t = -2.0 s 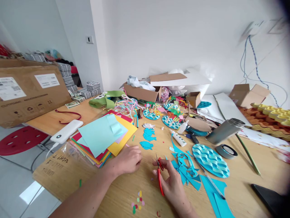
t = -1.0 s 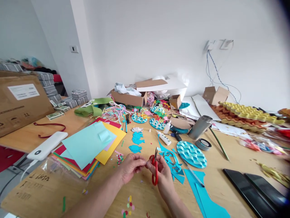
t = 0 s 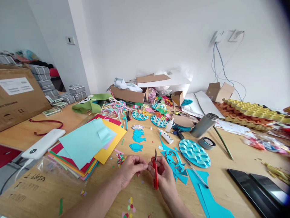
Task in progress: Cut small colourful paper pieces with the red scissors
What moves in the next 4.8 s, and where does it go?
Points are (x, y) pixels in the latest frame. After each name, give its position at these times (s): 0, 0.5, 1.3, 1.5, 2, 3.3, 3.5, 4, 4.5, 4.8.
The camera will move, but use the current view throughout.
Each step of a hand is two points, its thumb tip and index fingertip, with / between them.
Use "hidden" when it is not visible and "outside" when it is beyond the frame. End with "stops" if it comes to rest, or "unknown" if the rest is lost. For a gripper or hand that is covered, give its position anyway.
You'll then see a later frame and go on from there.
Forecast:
red-handled scissors: (156, 167) (156, 167) (155, 168) (154, 168) (156, 168) (149, 174) stops
tiny pink paper piece: (148, 165) (147, 164) (147, 166) (146, 166) (147, 166) (142, 157) stops
left hand: (149, 166)/(147, 167) (149, 164)/(147, 167) (146, 164)/(145, 167) (146, 165)/(145, 168) (146, 164)/(145, 168) (143, 157)/(140, 161) stops
right hand: (147, 166)/(155, 165) (147, 165)/(154, 164) (147, 166)/(153, 164) (146, 166)/(153, 164) (149, 163)/(154, 164) (140, 170)/(147, 175) stops

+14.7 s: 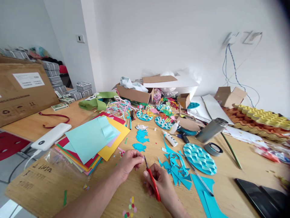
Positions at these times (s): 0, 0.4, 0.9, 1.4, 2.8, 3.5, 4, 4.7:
red-handled scissors: (151, 176) (151, 176) (151, 176) (151, 176) (158, 170) stops
left hand: (144, 159)/(143, 159) (144, 159)/(142, 159) (144, 159)/(142, 159) (143, 158)/(142, 159) (138, 168)/(138, 168) (127, 155)/(128, 156) (126, 156)/(128, 156) (126, 155)/(127, 159)
right hand: (142, 172)/(150, 177) (142, 172)/(151, 177) (142, 172)/(150, 177) (142, 172)/(150, 177) (150, 164)/(157, 173) stops

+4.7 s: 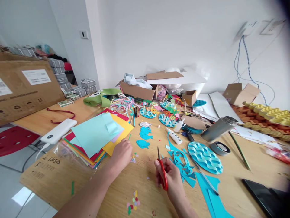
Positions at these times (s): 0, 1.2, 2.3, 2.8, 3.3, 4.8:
red-handled scissors: (162, 167) (161, 167) (156, 173) stops
tiny yellow paper piece: hidden (151, 165) (149, 155) stops
left hand: (130, 151)/(130, 155) (150, 164)/(149, 167) (149, 154)/(148, 157) stops
right hand: (153, 161)/(160, 169) (151, 164)/(158, 165) (147, 166)/(153, 172) stops

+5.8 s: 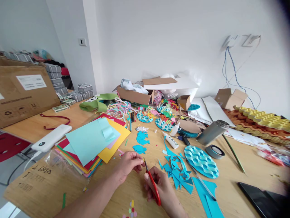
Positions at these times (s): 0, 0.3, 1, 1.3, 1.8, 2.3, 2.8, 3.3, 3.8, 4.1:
red-handled scissors: (152, 180) (152, 180) (152, 179) (151, 179) (158, 173) (157, 174) (158, 173) (152, 178) stops
tiny yellow paper piece: (144, 160) (144, 162) (144, 162) (145, 163) (147, 171) (148, 174) (148, 171) (144, 161) stops
left hand: (144, 161)/(143, 162) (144, 162)/(144, 163) (144, 163)/(144, 164) (145, 164)/(144, 164) (147, 173)/(146, 173) (147, 173)/(146, 175) (148, 171)/(147, 172) (144, 160)/(142, 159) (145, 162)/(144, 162) (145, 162)/(144, 162)
right hand: (143, 174)/(149, 181) (143, 175)/(149, 181) (143, 176)/(150, 181) (143, 175)/(150, 180) (148, 169)/(154, 169) (148, 169)/(154, 172) (150, 168)/(156, 171) (145, 172)/(149, 179) stops

